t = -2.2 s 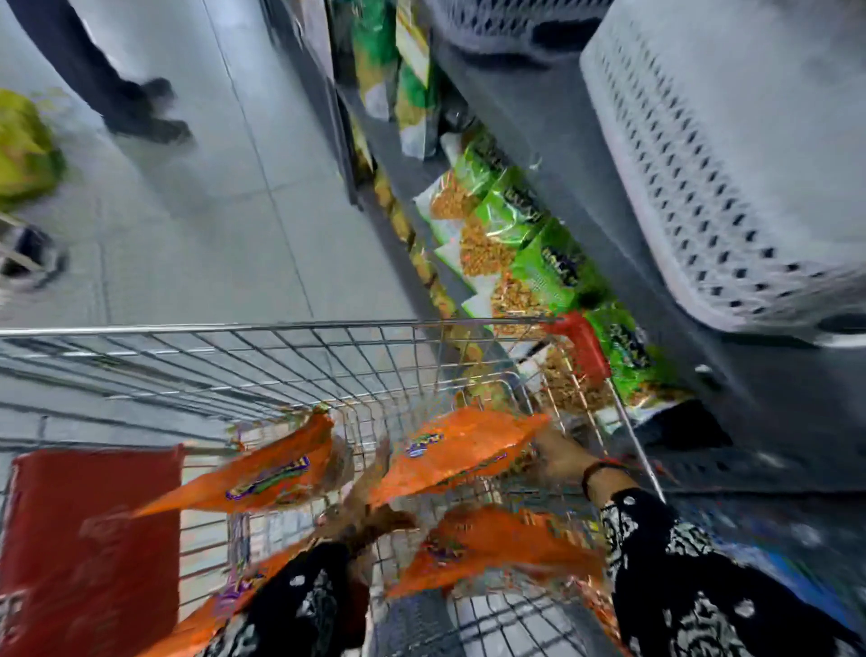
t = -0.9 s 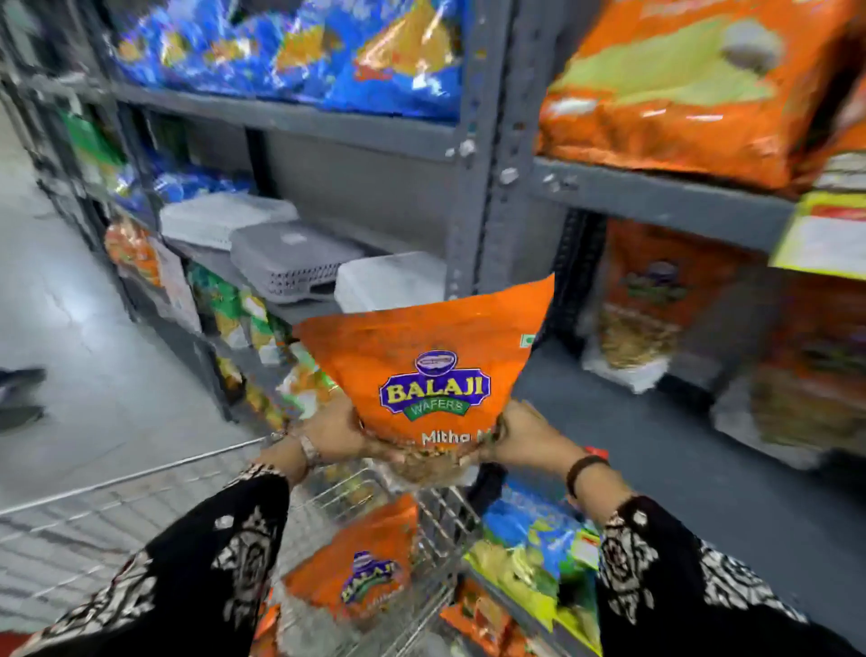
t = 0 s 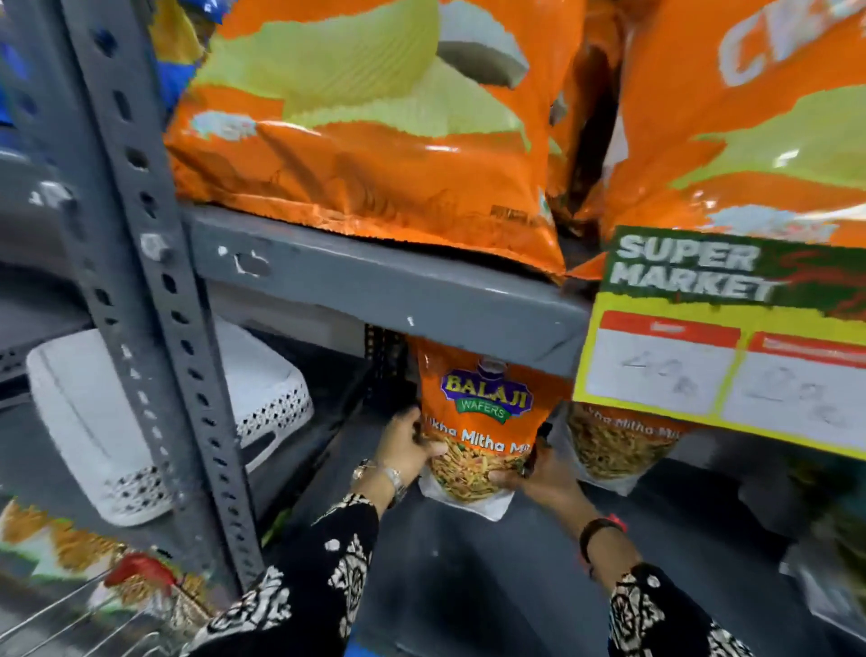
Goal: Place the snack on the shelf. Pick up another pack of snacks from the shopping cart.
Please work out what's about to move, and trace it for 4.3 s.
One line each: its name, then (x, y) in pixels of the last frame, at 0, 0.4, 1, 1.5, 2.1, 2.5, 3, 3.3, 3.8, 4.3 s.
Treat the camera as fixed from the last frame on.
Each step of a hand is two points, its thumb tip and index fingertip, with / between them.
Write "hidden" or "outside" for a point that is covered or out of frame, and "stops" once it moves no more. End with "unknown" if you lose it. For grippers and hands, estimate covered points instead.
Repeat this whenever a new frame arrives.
orange Balaji snack pouch: outside outside outside outside outside outside outside (736, 541) (706, 488) (777, 559)
left hand: (443, 447)/(435, 418) (418, 498)/(398, 444) outside outside outside outside outside/(537, 567) (663, 572)/(615, 478) (653, 508)/(597, 423) outside/(283, 621)
right hand: (477, 478)/(504, 434) (481, 493)/(524, 453) outside outside outside outside/(145, 651) outside/(633, 561) (698, 600)/(729, 529) (671, 525)/(705, 480) outside/(439, 650)

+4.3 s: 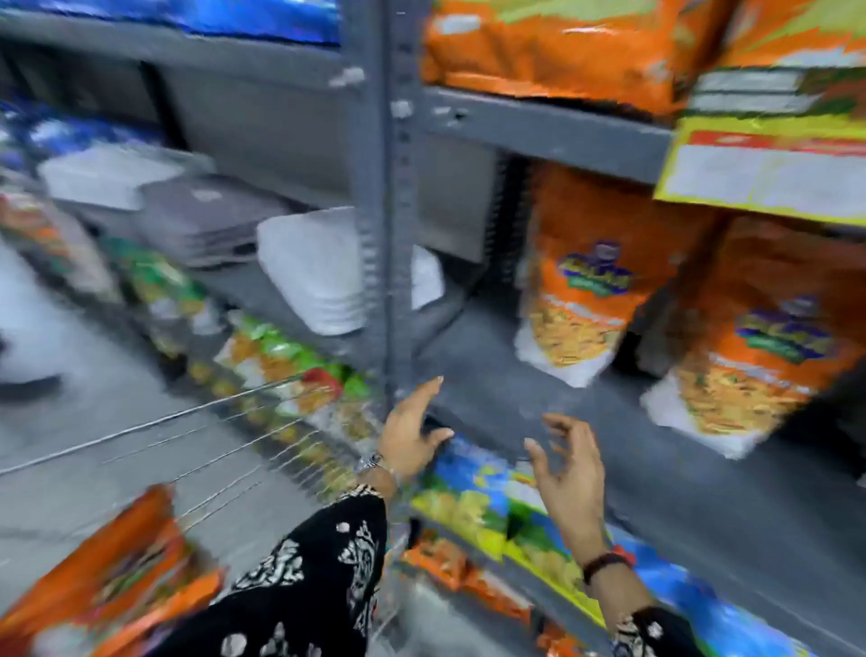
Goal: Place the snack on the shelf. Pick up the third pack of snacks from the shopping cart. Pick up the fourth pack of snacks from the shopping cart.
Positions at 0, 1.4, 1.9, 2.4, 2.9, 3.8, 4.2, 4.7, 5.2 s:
orange Balaji snack pouch: (97, 576) (106, 548) (216, 419) (605, 352) (665, 365) hidden hidden hidden hidden
orange Balaji snack pouch: (173, 612) (173, 612) (173, 612) (173, 612) (173, 612) (173, 612) (145, 615) (158, 580) (171, 484)
left hand: (441, 436)/(419, 392) (120, 600)/(108, 576) (225, 488)/(221, 445) (558, 409)/(551, 342) (619, 406)/(600, 351) outside/(40, 641) (75, 635)/(17, 593) (165, 643)/(132, 620) (182, 558)/(151, 515)
right hand: (510, 441)/(522, 417) (147, 570)/(147, 541) (253, 481)/(265, 423) (590, 433)/(628, 379) (637, 435)/(685, 390) (199, 629)/(214, 547) (158, 641)/(165, 614) (161, 615)/(179, 568) (182, 536)/(194, 485)

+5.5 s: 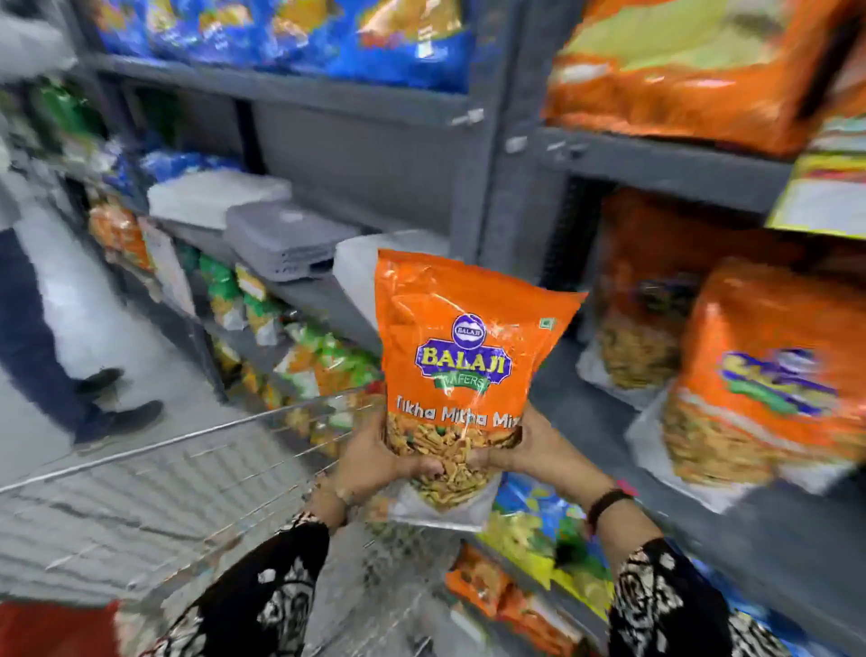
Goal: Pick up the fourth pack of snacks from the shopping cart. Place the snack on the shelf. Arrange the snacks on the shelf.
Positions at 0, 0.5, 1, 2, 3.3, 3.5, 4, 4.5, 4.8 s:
orange Balaji snack pouch: (649, 301) (649, 301) (649, 301) (649, 301) (632, 293) (630, 292) (702, 324) stops
orange Balaji snack pouch: (765, 390) (765, 390) (765, 390) (765, 390) (765, 390) (765, 390) (776, 391) (661, 348) (611, 327)
orange Balaji snack pouch: (460, 382) outside outside outside stops
left hand: (455, 472)/(427, 407) outside outside (599, 354)/(582, 325) (593, 342)/(578, 309) (589, 342)/(566, 307) (724, 453)/(696, 386) (625, 404)/(599, 357) (578, 383)/(561, 343)
right hand: (464, 463)/(476, 402) outside outside (636, 359)/(657, 342) (607, 354)/(652, 346) (608, 361)/(654, 356) (756, 467)/(839, 465) (628, 413)/(667, 384) (590, 400)/(634, 370)

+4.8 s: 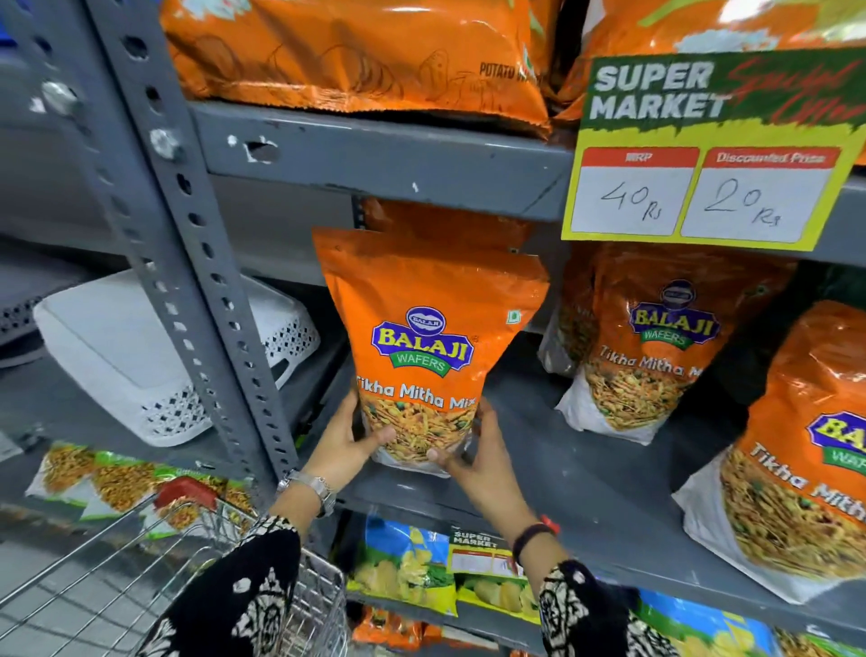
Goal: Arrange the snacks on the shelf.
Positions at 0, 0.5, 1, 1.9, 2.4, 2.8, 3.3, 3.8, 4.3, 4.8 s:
orange Balaji snack pouch: (660, 341) (660, 341) (660, 341) (629, 341) (643, 341) (692, 271) stops
orange Balaji snack pouch: (809, 463) (809, 463) (809, 463) (809, 463) (809, 463) (811, 462) (719, 438) (640, 409) (625, 404) (639, 405)
left hand: (406, 429)/(377, 379) (401, 435)/(350, 377) (592, 437)/(558, 382) (597, 392)/(565, 350) (618, 386)/(562, 346) (764, 507)/(714, 421) (695, 500)/(652, 435) (645, 502)/(588, 423) (602, 488)/(567, 424) (632, 502)/(552, 410)
right hand: (423, 449)/(461, 392) (434, 448)/(469, 396) (662, 409)/(695, 389) (610, 396)/(661, 371) (636, 423)/(679, 393) outside (736, 519)/(765, 484) (649, 507)/(685, 453) (633, 498)/(661, 452) (774, 387)/(813, 350)

